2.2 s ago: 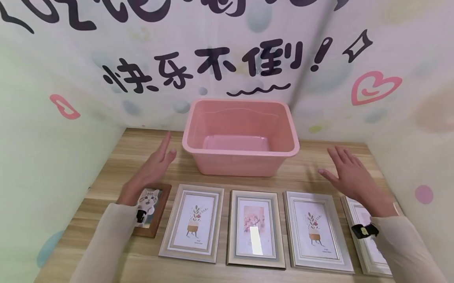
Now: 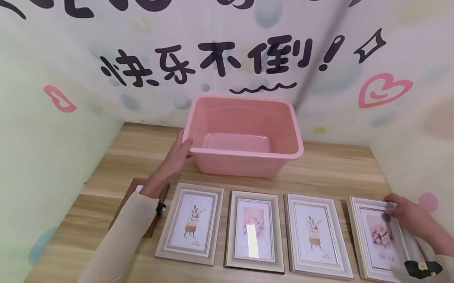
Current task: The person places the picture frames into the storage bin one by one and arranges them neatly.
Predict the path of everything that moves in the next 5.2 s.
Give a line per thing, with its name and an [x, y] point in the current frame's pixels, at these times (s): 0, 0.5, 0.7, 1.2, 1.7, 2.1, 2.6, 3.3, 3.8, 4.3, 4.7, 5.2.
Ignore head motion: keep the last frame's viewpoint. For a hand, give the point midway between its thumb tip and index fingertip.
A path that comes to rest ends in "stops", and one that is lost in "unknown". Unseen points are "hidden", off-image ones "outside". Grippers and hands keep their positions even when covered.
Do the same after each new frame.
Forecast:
white picture frame with pink flower photo: [383, 239] [392, 227] [393, 218] [383, 187] [370, 158] [360, 131] [345, 101] [310, 90] [291, 104] [282, 117] [277, 125] [275, 129]
right hand: [385, 206] [398, 189] [410, 178] [410, 165] [400, 137] [398, 112] [389, 79] [343, 67] [313, 83] [299, 99] [288, 110] [279, 118]

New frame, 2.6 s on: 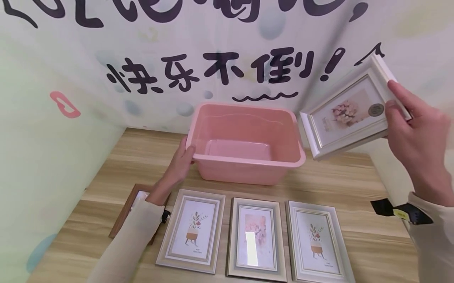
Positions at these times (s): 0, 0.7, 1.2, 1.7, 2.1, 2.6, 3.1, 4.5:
white picture frame with pink flower photo: [348, 111] [314, 100] [295, 113] [285, 125] [280, 133] [277, 136] [277, 138] [285, 139]
right hand: [389, 90] [344, 78] [315, 93] [301, 107] [290, 118] [281, 125] [281, 128] [307, 158]

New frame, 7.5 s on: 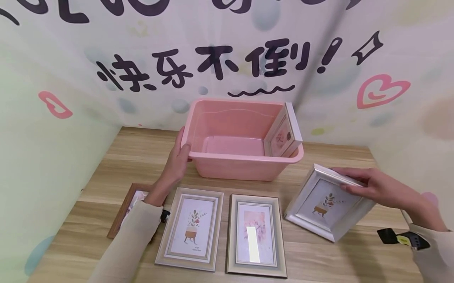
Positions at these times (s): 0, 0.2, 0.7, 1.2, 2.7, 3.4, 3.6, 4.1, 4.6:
white picture frame with plant drawing: [328, 203] [332, 190] [336, 174] [326, 149] [283, 110] [271, 125] [269, 128] [267, 133] [266, 134]
right hand: [335, 180] [338, 173] [354, 157] [358, 126] [302, 82] [283, 102] [279, 107] [274, 114] [271, 117]

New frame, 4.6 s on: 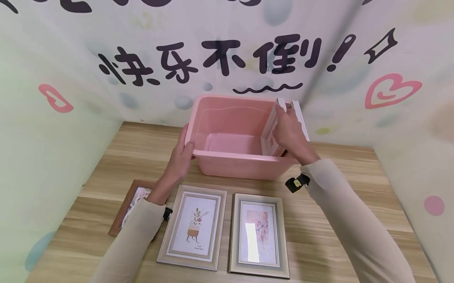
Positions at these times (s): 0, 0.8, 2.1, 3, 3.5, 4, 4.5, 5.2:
white picture frame with plant drawing: [272, 133] [273, 133] [283, 132] stops
champagne picture frame with pink flower photo: [258, 235] [258, 235] [258, 235] [258, 235] [258, 235] [259, 234] [261, 235] [266, 225]
right hand: [277, 115] [279, 118] [273, 151] [262, 193] [258, 200] [257, 201] [259, 199] [267, 192]

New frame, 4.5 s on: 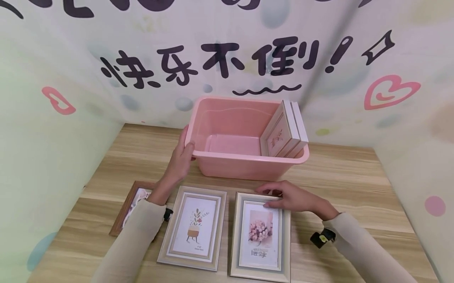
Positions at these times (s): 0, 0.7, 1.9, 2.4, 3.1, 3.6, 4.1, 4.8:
champagne picture frame with pink flower photo: [261, 235] [265, 225] [271, 179] [279, 144] [285, 110] [284, 105] [276, 117] [273, 125]
right hand: [259, 199] [266, 192] [284, 153] [303, 117] [314, 83] [304, 86] [292, 98] [283, 106]

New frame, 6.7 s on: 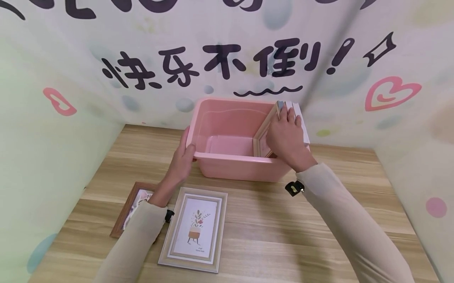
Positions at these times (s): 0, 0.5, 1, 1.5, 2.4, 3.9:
beige picture frame with plant drawing: [195, 229] [195, 229] [195, 229] [195, 229] [195, 229] [208, 224]
right hand: [274, 121] [261, 127] [237, 158] [218, 187] [204, 195] [214, 191]

